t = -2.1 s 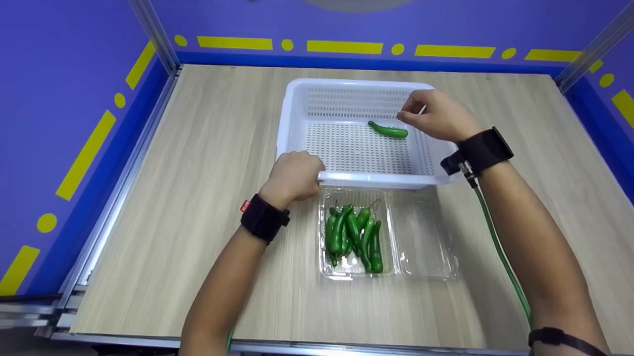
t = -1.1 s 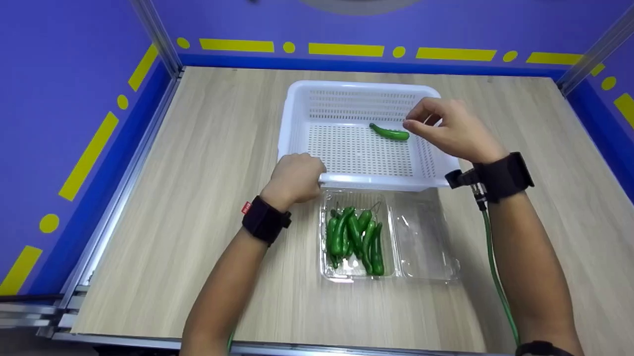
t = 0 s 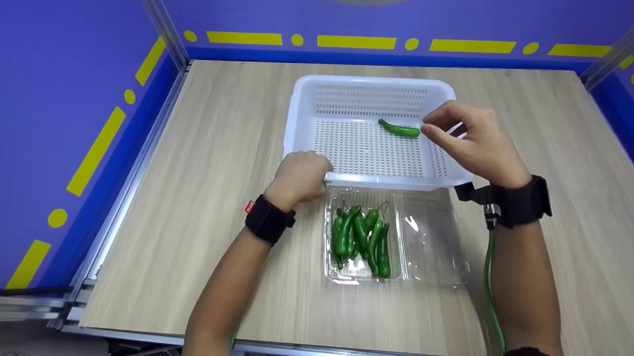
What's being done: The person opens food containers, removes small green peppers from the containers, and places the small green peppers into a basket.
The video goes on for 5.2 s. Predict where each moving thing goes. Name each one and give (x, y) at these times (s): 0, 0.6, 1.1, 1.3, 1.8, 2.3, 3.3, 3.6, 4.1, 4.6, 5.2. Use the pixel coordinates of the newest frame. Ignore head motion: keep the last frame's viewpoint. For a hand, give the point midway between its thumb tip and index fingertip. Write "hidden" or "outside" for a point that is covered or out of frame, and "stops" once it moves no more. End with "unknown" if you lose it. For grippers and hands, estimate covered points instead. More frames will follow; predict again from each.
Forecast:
right hand: (426, 134) (429, 140) (423, 146) (420, 150) (412, 161) (400, 174) (383, 189) (375, 198) (368, 209) (362, 216) (362, 222)

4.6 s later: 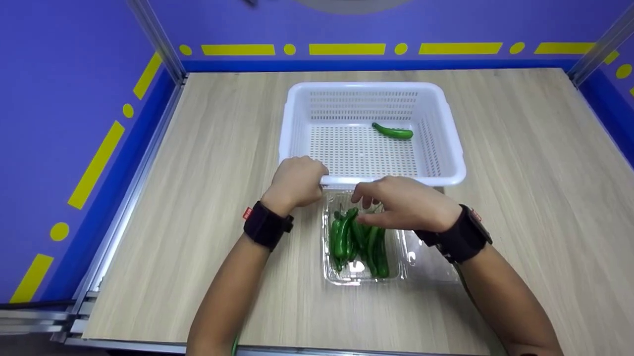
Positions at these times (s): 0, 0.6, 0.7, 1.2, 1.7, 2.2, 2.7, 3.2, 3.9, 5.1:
right hand: (358, 217) (358, 223) (359, 224) (361, 228) (361, 229) (355, 229) (357, 229) (358, 233) stops

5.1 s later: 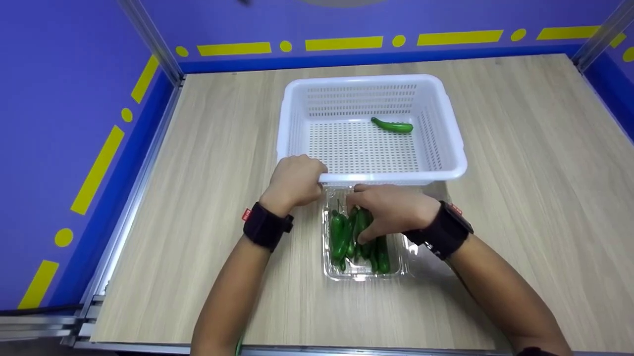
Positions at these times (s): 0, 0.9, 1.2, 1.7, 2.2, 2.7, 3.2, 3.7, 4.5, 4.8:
small green pepper: (355, 227) (355, 227) (356, 227) (361, 224) (363, 221) (366, 216) (366, 215) stops
right hand: (359, 233) (364, 235) (364, 238) (368, 232) (370, 229) (368, 223) (368, 222) (367, 223) stops

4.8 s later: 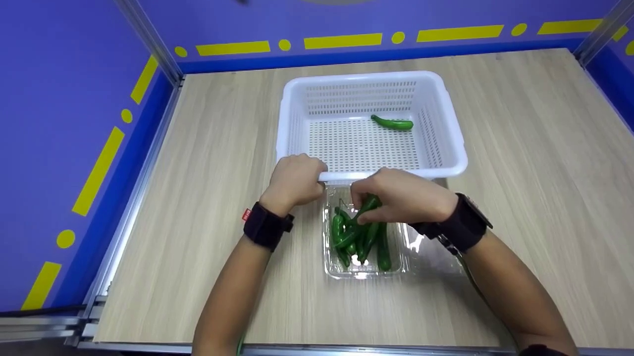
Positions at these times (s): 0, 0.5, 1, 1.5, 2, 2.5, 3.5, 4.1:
small green pepper: (362, 213) (362, 211) (356, 202) (355, 191) (353, 174) (355, 161) (361, 155) (365, 150)
right hand: (363, 222) (366, 218) (364, 206) (367, 196) (368, 184) (369, 172) (369, 163) (375, 158)

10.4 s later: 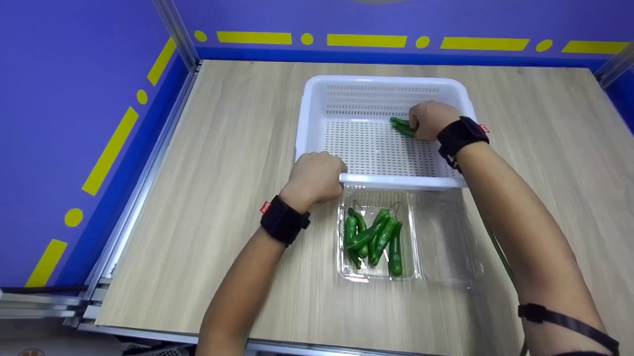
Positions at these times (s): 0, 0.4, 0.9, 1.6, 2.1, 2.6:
right hand: (421, 135) (420, 125) (418, 124) (405, 141) (404, 145) (400, 158)

